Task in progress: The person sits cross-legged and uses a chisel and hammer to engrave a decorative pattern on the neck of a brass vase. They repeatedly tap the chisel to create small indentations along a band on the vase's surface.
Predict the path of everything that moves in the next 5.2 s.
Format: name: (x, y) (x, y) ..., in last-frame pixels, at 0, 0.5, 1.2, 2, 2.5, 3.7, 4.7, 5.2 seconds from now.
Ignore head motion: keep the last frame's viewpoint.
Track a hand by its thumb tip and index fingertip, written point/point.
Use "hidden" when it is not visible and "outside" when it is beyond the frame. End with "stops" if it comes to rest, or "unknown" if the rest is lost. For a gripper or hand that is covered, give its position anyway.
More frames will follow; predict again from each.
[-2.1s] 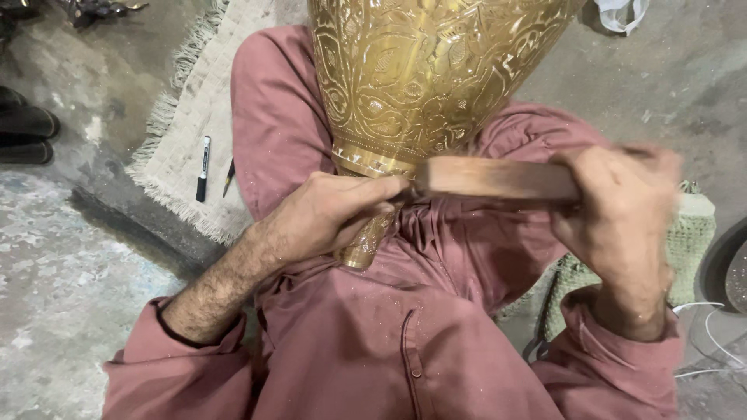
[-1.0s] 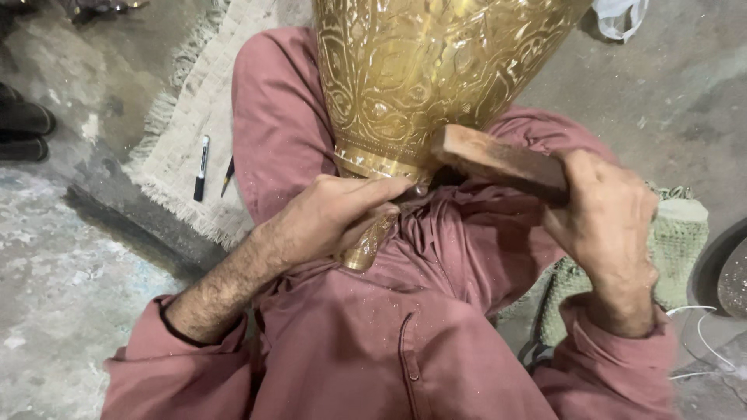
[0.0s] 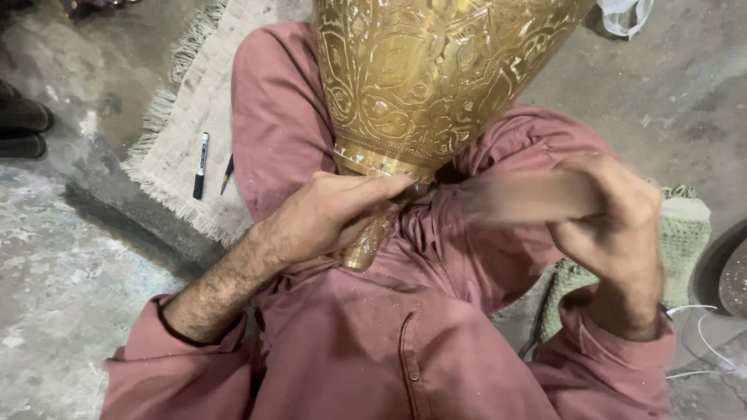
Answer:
wooden mallet stick: (560, 195) (545, 180) (540, 186) (518, 167) (529, 207) (503, 237) (506, 216) (523, 185)
small metal chisel: (413, 188) (415, 186) (404, 190) (380, 204) hidden (355, 208) stops
left hand: (384, 214)/(406, 180) (385, 212)/(408, 180) (384, 213)/(404, 180) (380, 209)/(386, 189) (365, 222)/(379, 194) (360, 220)/(369, 194) (356, 216)/(359, 191) (354, 213)/(359, 191)
right hand: (551, 202)/(560, 158) (562, 202)/(572, 158) (563, 184)/(563, 163) (522, 190)/(540, 158) (548, 204)/(552, 170) (498, 221)/(504, 180) (518, 228)/(533, 181) (523, 188)/(543, 166)

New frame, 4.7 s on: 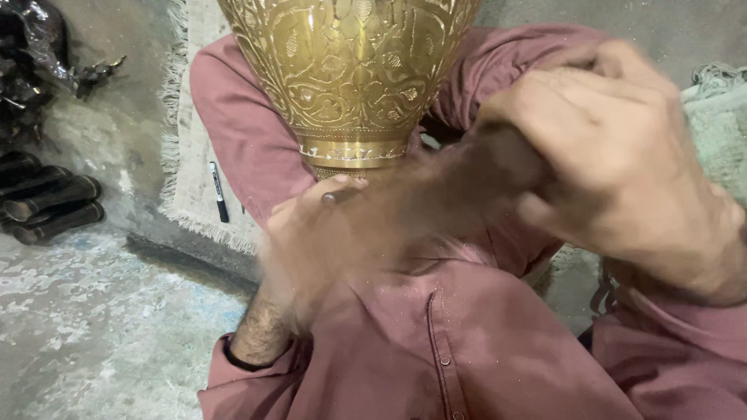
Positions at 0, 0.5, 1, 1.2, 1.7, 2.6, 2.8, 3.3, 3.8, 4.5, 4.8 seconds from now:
wooden mallet stick: (479, 169) (503, 125) (517, 121) (522, 97) (497, 164) (493, 149) (489, 151) (478, 144) (504, 114) (494, 150) (487, 168)
small metal chisel: (338, 195) (343, 195) (334, 195) (336, 197) (331, 195) (324, 194) (325, 194) (328, 194) (332, 194) (321, 196) (317, 196)
left hand: (350, 205)/(338, 180) (349, 202)/(341, 180) (345, 198)/(336, 178) (344, 198)/(331, 173) (341, 206)/(337, 175) (330, 206)/(345, 191) (326, 219)/(336, 195) (341, 230)/(335, 192) (346, 194)/(334, 168) (328, 210)/(332, 187) (322, 209)/(329, 186)
right hand: (500, 179)/(495, 120) (508, 129)/(517, 97) (526, 122)/(548, 106) (539, 97)/(550, 90) (482, 144)/(497, 115) (489, 155)/(483, 103) (488, 153)/(480, 100) (487, 171)/(475, 103) (519, 132)/(512, 78) (496, 150)/(500, 116) (482, 139)/(481, 100)

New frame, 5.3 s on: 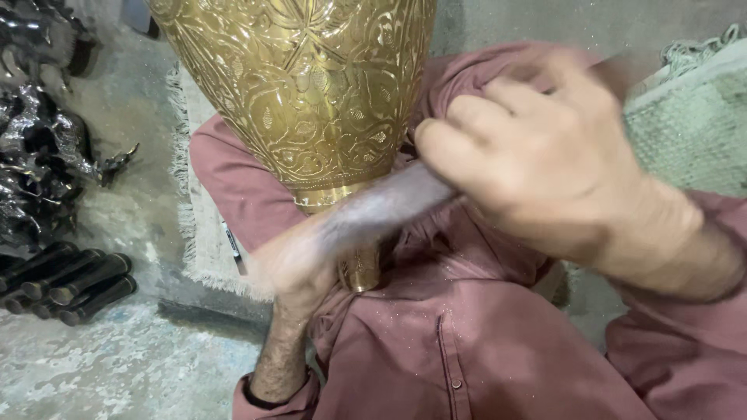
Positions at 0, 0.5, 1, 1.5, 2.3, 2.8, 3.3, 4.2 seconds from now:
wooden mallet stick: (444, 177) (479, 117) (498, 176) (566, 149) (473, 190) (471, 177) (512, 145) (541, 166)
small metal chisel: (322, 235) (325, 230) (242, 222) (324, 210) hidden hidden (342, 210) (364, 202)
left hand: (324, 242)/(330, 225) (331, 232)/(315, 215) (271, 221)/(235, 202) (339, 223)/(327, 194) (334, 228)/(344, 212) (344, 225)/(362, 201) (345, 225)/(343, 199) (349, 222)/(357, 194)
right hand: (445, 162)/(440, 135) (493, 123)/(463, 91) (513, 186)/(495, 126) (498, 207)/(513, 194) (501, 187)/(504, 162) (493, 189)/(481, 146) (488, 187)/(496, 141) (523, 175)/(512, 134)

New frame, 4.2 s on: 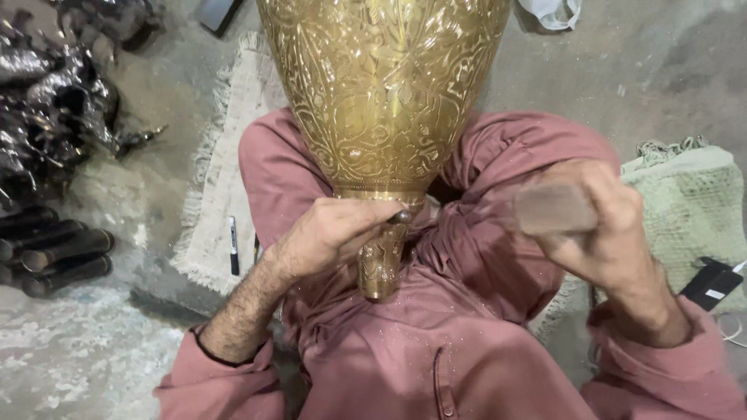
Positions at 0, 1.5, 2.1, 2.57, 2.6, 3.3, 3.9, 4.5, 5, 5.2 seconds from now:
wooden mallet stick: (560, 210) (492, 217) (503, 214) (570, 197) (566, 196) (551, 188) (550, 174) (554, 173) stops
small metal chisel: (399, 216) (405, 219) (402, 217) (245, 160) (239, 159) (276, 177) (234, 139) (241, 128) stops
left hand: (379, 232)/(397, 207) (389, 232)/(404, 208) (377, 228)/(395, 203) (270, 173)/(251, 147) (264, 168)/(244, 144) (289, 186)/(282, 169) (253, 136)/(239, 128) (260, 125)/(246, 116) stops
right hand: (541, 216)/(542, 180) (481, 241)/(498, 208) (522, 240)/(524, 202) (525, 211)/(535, 199) (523, 208)/(531, 196) (516, 197)/(530, 187) (513, 174)/(523, 174) (518, 174)/(526, 177) (522, 174)/(530, 176) (521, 171)/(530, 171)

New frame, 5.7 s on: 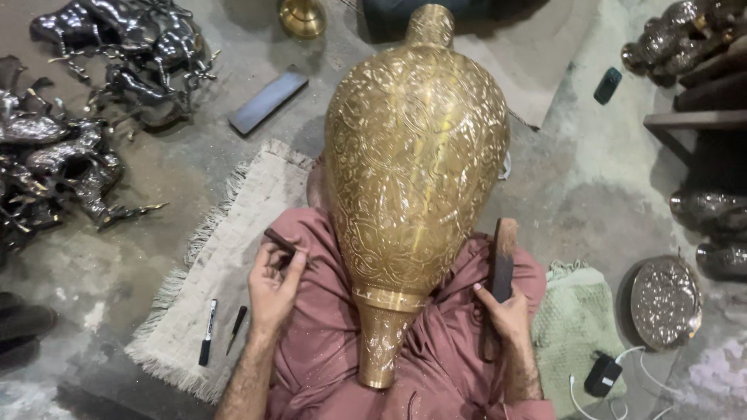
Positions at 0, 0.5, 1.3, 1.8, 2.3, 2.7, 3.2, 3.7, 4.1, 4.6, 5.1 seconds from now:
wooden mallet stick: (500, 286) (519, 311) (493, 308) (475, 322) (439, 326) (438, 333) (480, 366) (484, 374) (484, 373) (485, 373) (462, 361)
small metal chisel: (287, 245) (302, 252) (390, 285) (404, 288) (421, 311) (423, 319) (429, 320) (432, 321) (428, 322) (427, 318) (422, 315)
left hand: (302, 253)/(296, 241) (314, 267)/(311, 254) (387, 312)/(387, 280) (399, 312)/(407, 283) (405, 323)/(427, 306) (400, 323)/(434, 316) (400, 324)/(440, 315) (407, 326)/(439, 315) (404, 321)/(439, 315) (402, 316)/(441, 314) (391, 308)/(419, 308)
right hand: (472, 280)/(482, 282) (503, 312)/(497, 301) (466, 318)/(477, 302) (457, 345)/(472, 311) (430, 361)/(452, 313) (431, 367)/(456, 327) (454, 388)/(498, 367) (453, 391)/(497, 369) (459, 395)/(505, 375) (449, 392)/(485, 365) (449, 393)/(490, 369)

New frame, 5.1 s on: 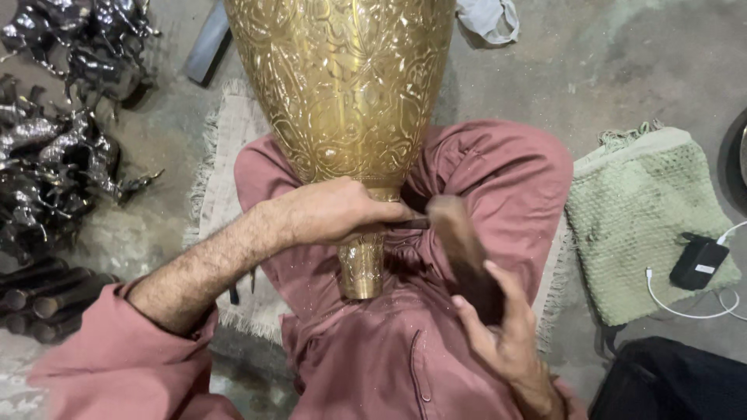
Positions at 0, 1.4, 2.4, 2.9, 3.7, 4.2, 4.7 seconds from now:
wooden mallet stick: (470, 266) (482, 268) (475, 261) (510, 264) (483, 268) (494, 277) (470, 267)
left hand: (365, 220)/(403, 216) (373, 229)/(414, 213) (376, 231)/(414, 212) (375, 230)/(412, 211) (376, 229)/(404, 221) (370, 231)/(405, 218) (370, 230)/(402, 220)
right hand: (460, 302)/(503, 270) (455, 301)/(494, 265) (467, 297)/(505, 262) (475, 298)/(528, 267) (463, 301)/(507, 265) (458, 304)/(494, 270) (458, 300)/(500, 271)

